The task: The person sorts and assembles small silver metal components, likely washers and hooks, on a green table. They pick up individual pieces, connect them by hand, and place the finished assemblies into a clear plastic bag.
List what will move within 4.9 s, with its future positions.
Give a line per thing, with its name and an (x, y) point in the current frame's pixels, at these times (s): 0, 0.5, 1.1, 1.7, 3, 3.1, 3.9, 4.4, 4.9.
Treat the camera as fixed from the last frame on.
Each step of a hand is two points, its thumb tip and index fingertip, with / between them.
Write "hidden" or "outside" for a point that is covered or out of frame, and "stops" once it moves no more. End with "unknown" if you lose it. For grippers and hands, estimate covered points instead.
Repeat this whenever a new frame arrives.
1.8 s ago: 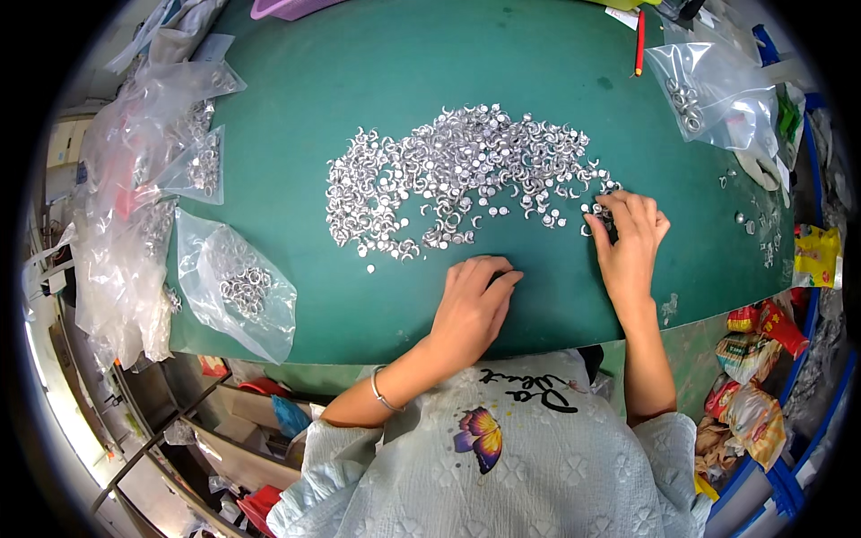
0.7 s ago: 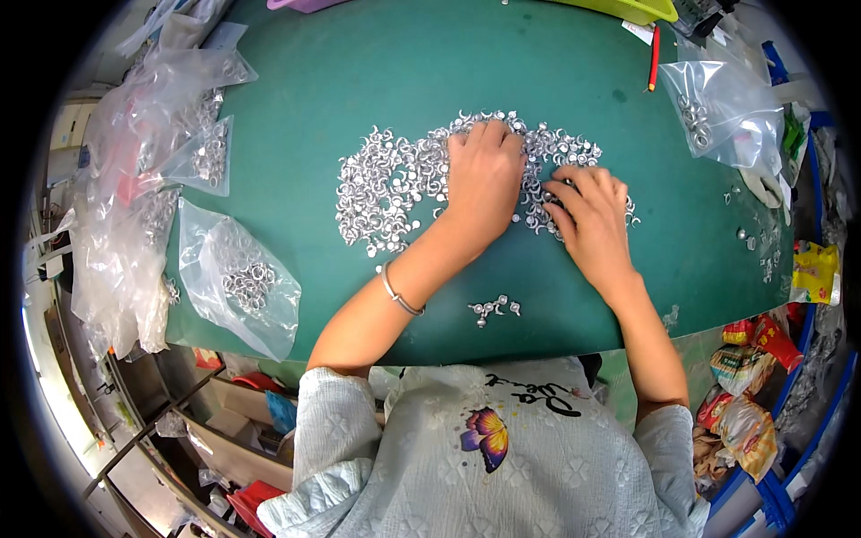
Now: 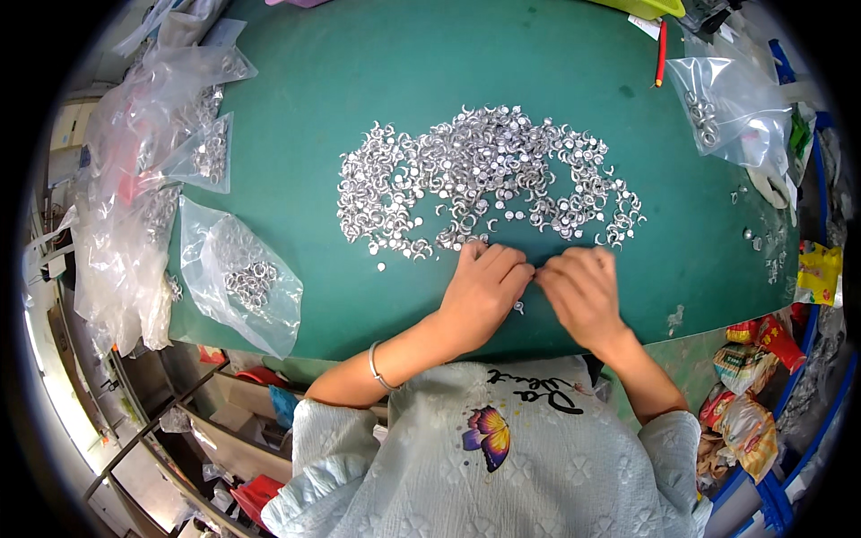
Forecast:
left hand: (521, 281)/(531, 269) (540, 303)/(550, 289) (527, 221)/(549, 218) (458, 176)/(466, 159) (476, 222)/(482, 202) (474, 222)/(480, 203) (512, 271)/(517, 256) (507, 193)/(505, 178) (518, 293)/(518, 277)
right hand: (545, 281)/(547, 271) (574, 178)/(580, 175) (548, 221)/(549, 217) (523, 215)/(511, 173) (491, 161)/(489, 146) (490, 159)/(489, 145) (533, 183)/(535, 173) (538, 178)/(540, 170) (544, 250)/(547, 242)

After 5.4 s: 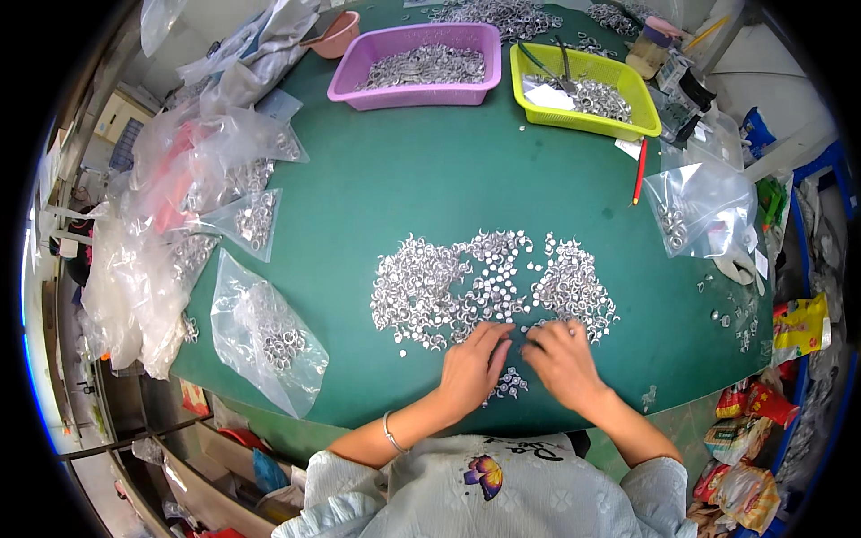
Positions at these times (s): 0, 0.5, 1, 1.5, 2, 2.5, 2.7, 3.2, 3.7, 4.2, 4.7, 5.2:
small silver metal ring piece: hidden hidden hidden hidden hidden hidden hidden hidden hidden hidden (564, 288) (488, 363)
left hand: (509, 349)/(514, 333) (516, 376)/(523, 368) (515, 365)/(520, 356) (523, 305)/(517, 298) (517, 308)/(515, 298) (509, 294)/(506, 279) (497, 290)/(498, 273) (522, 373)/(524, 368) (531, 376)/(535, 364) (524, 378)/(525, 373) (518, 367)/(521, 362) (483, 355)/(500, 330)
right hand: (532, 356)/(529, 347) (559, 317)/(557, 306) (545, 297)/(548, 291) (554, 327)/(555, 320) (546, 339)/(549, 328) (558, 307)/(562, 283) (554, 315)/(554, 292) (566, 255)/(567, 252) (574, 282)/(576, 279) (568, 252)/(567, 246) (562, 298)/(564, 280) (556, 354)/(553, 349)

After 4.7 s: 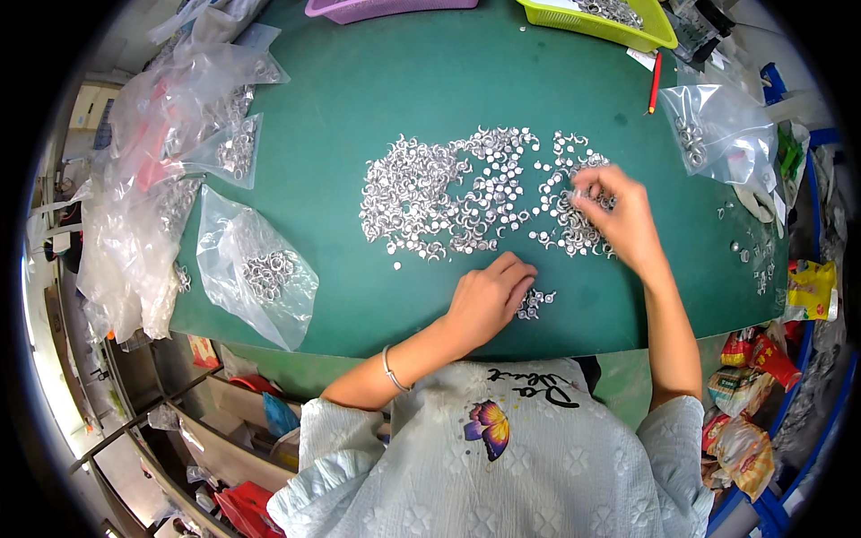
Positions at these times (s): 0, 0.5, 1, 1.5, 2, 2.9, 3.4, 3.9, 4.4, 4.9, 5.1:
small silver metal ring piece: (577, 194) (494, 275) (378, 331) hidden hidden hidden hidden hidden hidden hidden hidden
small silver metal hook piece: hidden hidden hidden hidden hidden hidden hidden hidden hidden (513, 218) (519, 258)
left hand: (527, 282)/(531, 275) (488, 266)/(506, 238) (374, 336)/(369, 309) outside outside outside (229, 518)/(223, 522) (458, 240)/(435, 188) (448, 226)/(456, 198) (439, 228)/(445, 208) (450, 221)/(452, 205)
right hand: (576, 205)/(578, 184) (570, 268)/(567, 261) (532, 262)/(529, 249) (433, 268)/(426, 258) (390, 296)/(389, 282) (409, 322)/(404, 314) (542, 251)/(537, 238) (510, 262)/(488, 234) (481, 175)/(475, 160) (521, 223)/(521, 215) (528, 256)/(527, 251)

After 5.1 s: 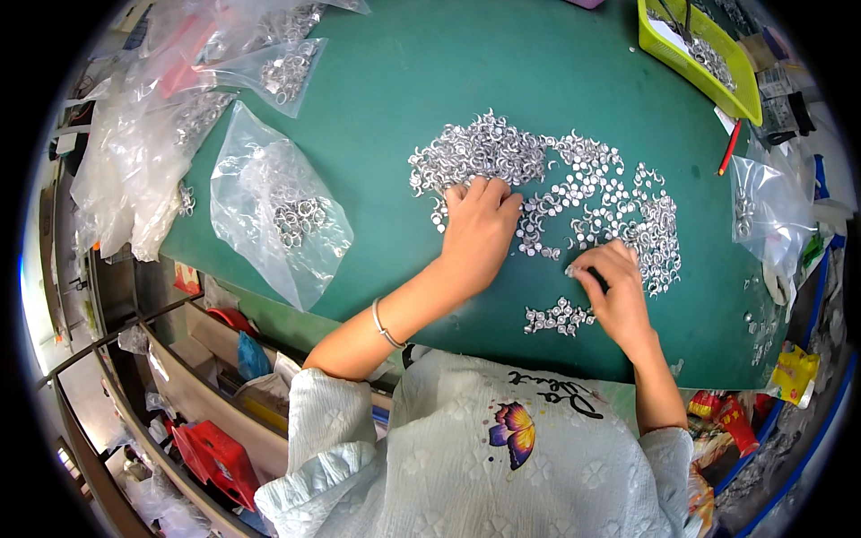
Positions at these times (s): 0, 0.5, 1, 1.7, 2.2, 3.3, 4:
small silver metal hook piece: (570, 272) (594, 307) stops
left hand: (511, 214)/(519, 199) (520, 217)/(535, 190) (523, 223)/(540, 191) (549, 296)/(575, 278) (514, 192)/(525, 162) (491, 211)/(504, 171) (506, 189)/(515, 172)
right hand: (579, 273)/(580, 267) (597, 257)/(596, 245) (575, 217)/(583, 206) (576, 198)/(577, 180) (552, 152)/(552, 138) (562, 221)/(561, 184) (544, 180)/(543, 168)

